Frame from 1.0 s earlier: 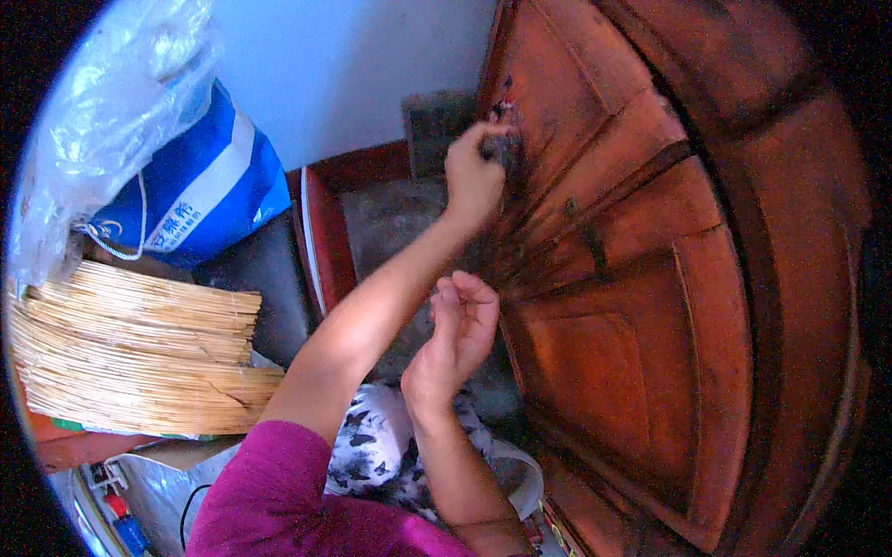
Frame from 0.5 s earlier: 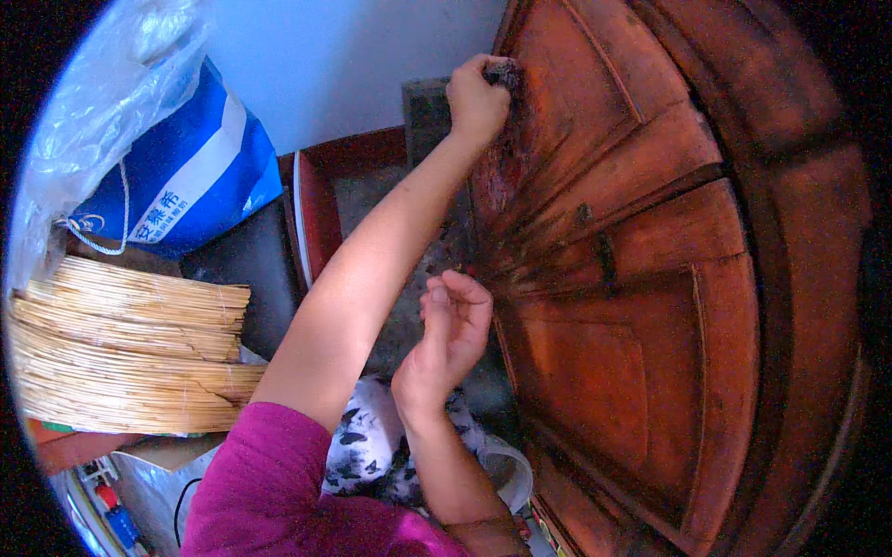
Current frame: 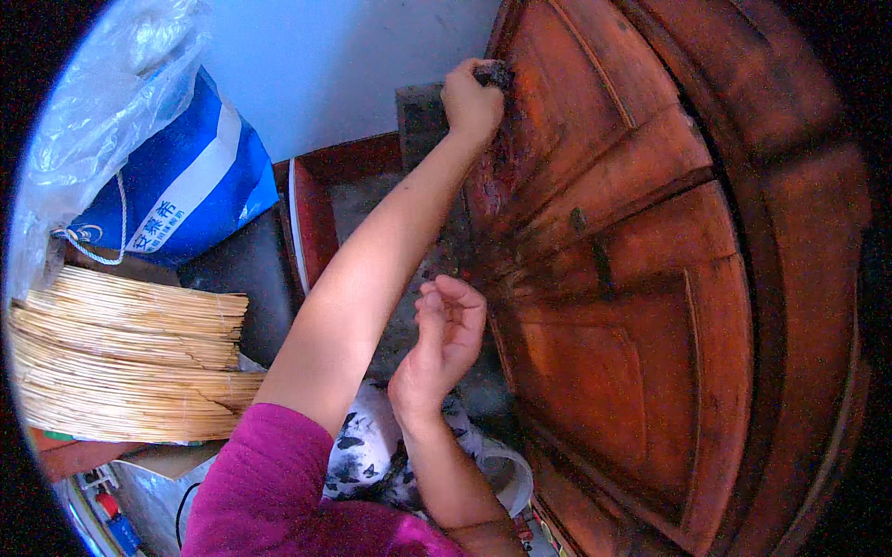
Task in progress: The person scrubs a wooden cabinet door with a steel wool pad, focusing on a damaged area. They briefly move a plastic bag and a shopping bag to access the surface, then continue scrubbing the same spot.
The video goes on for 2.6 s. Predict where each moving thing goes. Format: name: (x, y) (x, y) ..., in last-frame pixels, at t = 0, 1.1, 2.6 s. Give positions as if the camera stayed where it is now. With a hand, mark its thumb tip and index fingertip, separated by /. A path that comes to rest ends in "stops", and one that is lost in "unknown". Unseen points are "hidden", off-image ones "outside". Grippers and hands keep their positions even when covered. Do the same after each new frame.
dark steel wool pad: (493, 75) (498, 124) (518, 100)
left hand: (489, 84)/(497, 68) (492, 130)/(495, 115) (522, 99)/(525, 82)

